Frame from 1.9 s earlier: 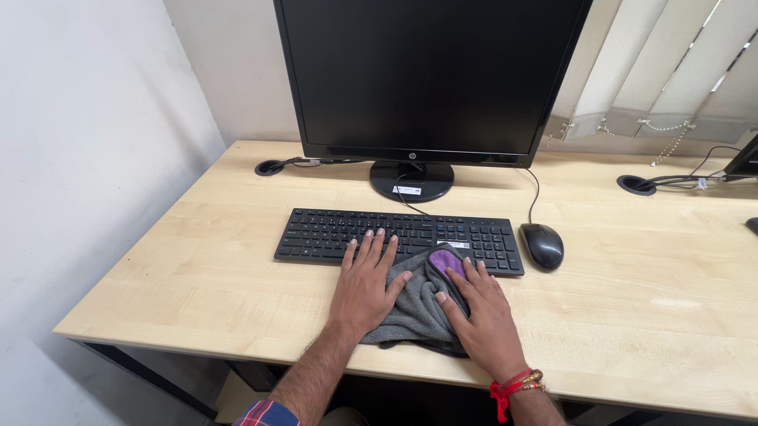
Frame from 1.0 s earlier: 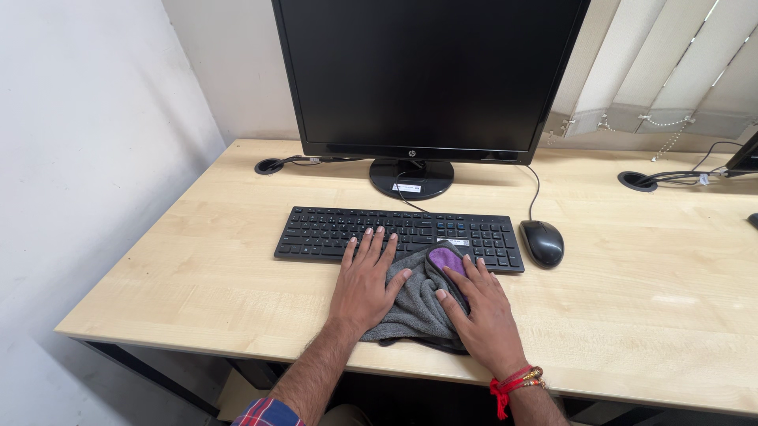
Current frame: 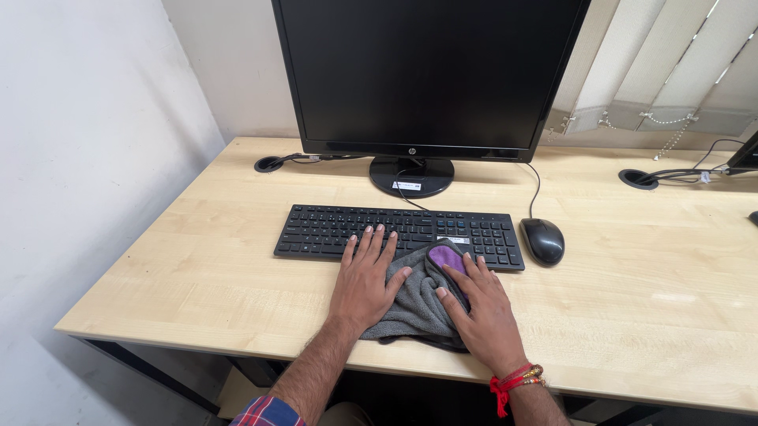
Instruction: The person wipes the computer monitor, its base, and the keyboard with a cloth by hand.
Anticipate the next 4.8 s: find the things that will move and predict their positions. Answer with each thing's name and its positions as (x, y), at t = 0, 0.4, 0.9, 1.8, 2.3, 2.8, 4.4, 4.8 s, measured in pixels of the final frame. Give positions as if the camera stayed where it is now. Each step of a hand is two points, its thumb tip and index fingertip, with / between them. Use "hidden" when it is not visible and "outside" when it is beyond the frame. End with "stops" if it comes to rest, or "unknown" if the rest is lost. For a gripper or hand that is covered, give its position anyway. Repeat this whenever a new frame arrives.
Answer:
purple and grey microfiber cloth: (419, 296) (420, 293) (420, 284) (451, 203) (433, 195) (433, 200) (465, 161) (458, 218)
left hand: (408, 270)/(392, 235) (408, 269)/(394, 235) (428, 259)/(426, 201) (382, 182)/(376, 174) (368, 97)/(372, 77) (433, 102)/(430, 63) (407, 85)/(405, 82) unknown
right hand: (440, 293)/(447, 268) (446, 290)/(445, 277) (468, 216)/(459, 214) (543, 66)/(534, 76) (505, 99)/(501, 85) (439, 99)/(439, 97) (527, 70)/(528, 64) unknown

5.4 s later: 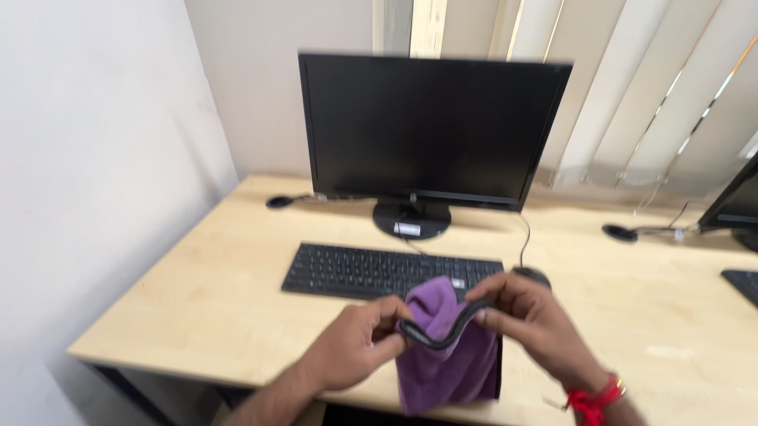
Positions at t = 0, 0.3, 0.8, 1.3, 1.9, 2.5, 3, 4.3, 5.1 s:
purple and grey microfiber cloth: (447, 349) (446, 351) (435, 221) (407, 377) (393, 270) (445, 187) (450, 226) (418, 231) (456, 263)
left hand: (407, 338)/(415, 332) (398, 315)/(397, 313) (387, 256)/(392, 244) outside (405, 94)/(406, 88) (402, 249)/(397, 221) (348, 226)/(343, 223) (287, 183)/(304, 176) (428, 249)/(424, 218)
right hand: (478, 316)/(468, 300) (476, 310)/(470, 298) (508, 247)/(498, 226) outside (453, 134)/(468, 76) (466, 91)/(473, 86) (564, 160)/(566, 155) (551, 203)/(546, 198) (461, 210)/(456, 207)

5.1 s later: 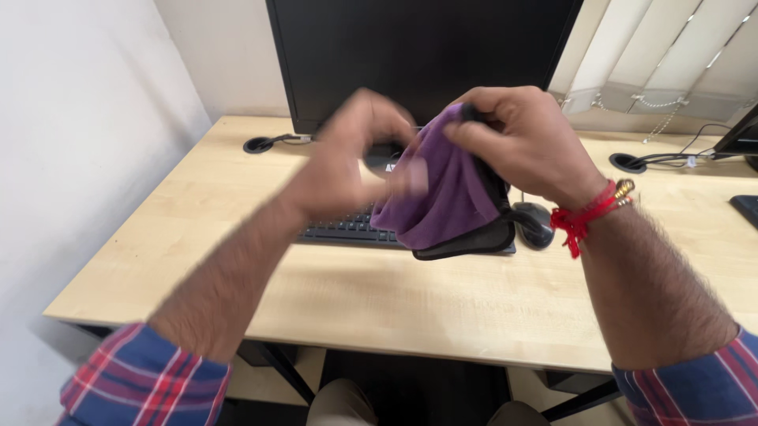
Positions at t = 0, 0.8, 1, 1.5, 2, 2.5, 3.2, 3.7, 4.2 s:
purple and grey microfiber cloth: (448, 192) (410, 211) (428, 191) (414, 195) (416, 169) (426, 188) (464, 123) (468, 89) (454, 25)
left hand: (415, 176)/(409, 140) (412, 155)/(421, 117) (390, 168)/(396, 116) (363, 156)/(373, 143) (392, 143)/(381, 122) (392, 195)/(387, 174) (433, 148)/(420, 136) (289, 100)/(268, 90) (400, 2)/outside
right hand: (454, 127)/(447, 125) (423, 190)/(427, 112) (439, 127)/(432, 126) (468, 129)/(448, 134) (461, 146)/(458, 138) (448, 196)/(457, 166) (463, 124)/(463, 124) (463, 108)/(479, 80) (464, 46)/outside

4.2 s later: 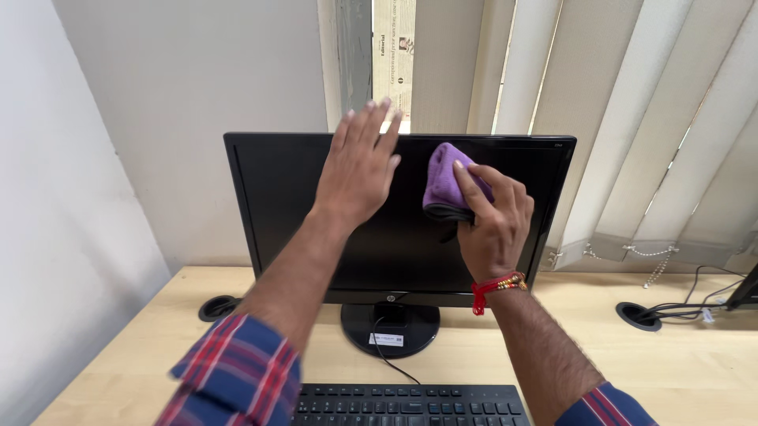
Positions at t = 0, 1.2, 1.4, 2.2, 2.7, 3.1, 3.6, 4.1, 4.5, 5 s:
purple and grey microfiber cloth: (454, 185) (446, 172) (444, 159) (489, 152) (480, 148) (437, 170) (443, 169) (443, 150) (433, 152) (497, 157)
left hand: (393, 162)/(397, 119) (370, 155)/(395, 121) (370, 156)/(394, 120) (367, 159)/(397, 119) (368, 163)/(396, 121) (371, 161)/(396, 121) (369, 160)/(397, 122) stops
right hand: (465, 203)/(459, 164) (448, 195)/(419, 162) (442, 178)/(423, 144) (484, 171)/(479, 131) (477, 177)/(462, 133) (439, 190)/(411, 160) (442, 187)/(419, 158) (446, 168)/(421, 133) (435, 162)/(414, 132) (503, 184)/(486, 139)

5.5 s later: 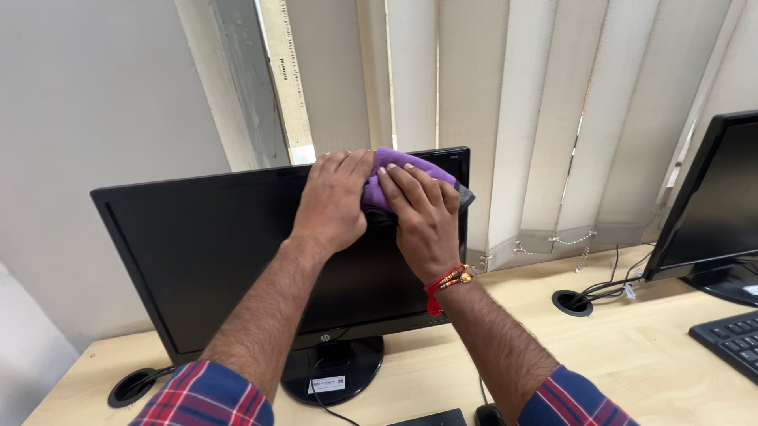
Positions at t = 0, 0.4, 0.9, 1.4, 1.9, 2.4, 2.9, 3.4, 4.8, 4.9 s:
purple and grey microfiber cloth: (410, 183) (430, 181) (433, 202) (465, 169) (460, 152) (470, 155) (461, 182) (420, 234) (453, 241) (466, 220)
left hand: (347, 202)/(372, 153) (366, 196)/(395, 152) (364, 192)/(396, 151) (359, 191)/(394, 151) stops
right hand: (415, 200)/(390, 168) (436, 202)/(416, 163) (432, 208)/(413, 186) (465, 186)/(458, 149) (472, 181)/(475, 142) (470, 180)/(480, 150) (455, 204)/(441, 175) (420, 237)/(397, 217) (449, 244)/(426, 225) (463, 229)/(440, 206)

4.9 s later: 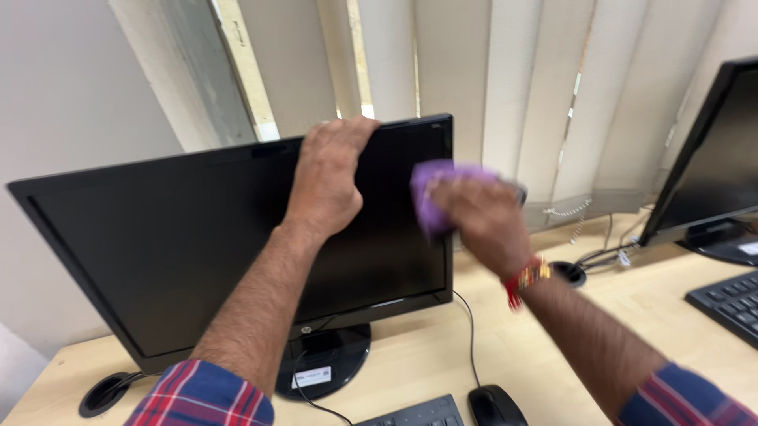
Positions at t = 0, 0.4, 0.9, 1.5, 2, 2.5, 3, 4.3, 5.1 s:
purple and grey microfiber cloth: (456, 195) (447, 209) (450, 177) (455, 255) (446, 219) (447, 222) (451, 260) (443, 308) (407, 313)
left hand: (334, 170)/(374, 121) (332, 167)/(373, 119) (332, 165)/(374, 117) (349, 168)/(379, 113) (386, 157)/(425, 104) (383, 157)/(426, 107) (387, 157)/(428, 110) stops
right hand: (452, 206)/(427, 181) (463, 231)/(447, 191) (444, 198)/(423, 173) (459, 267)/(434, 242) (458, 240)/(446, 204) (459, 242)/(450, 210) (464, 277)/(449, 252) (449, 321)/(423, 295) (409, 318)/(389, 303)

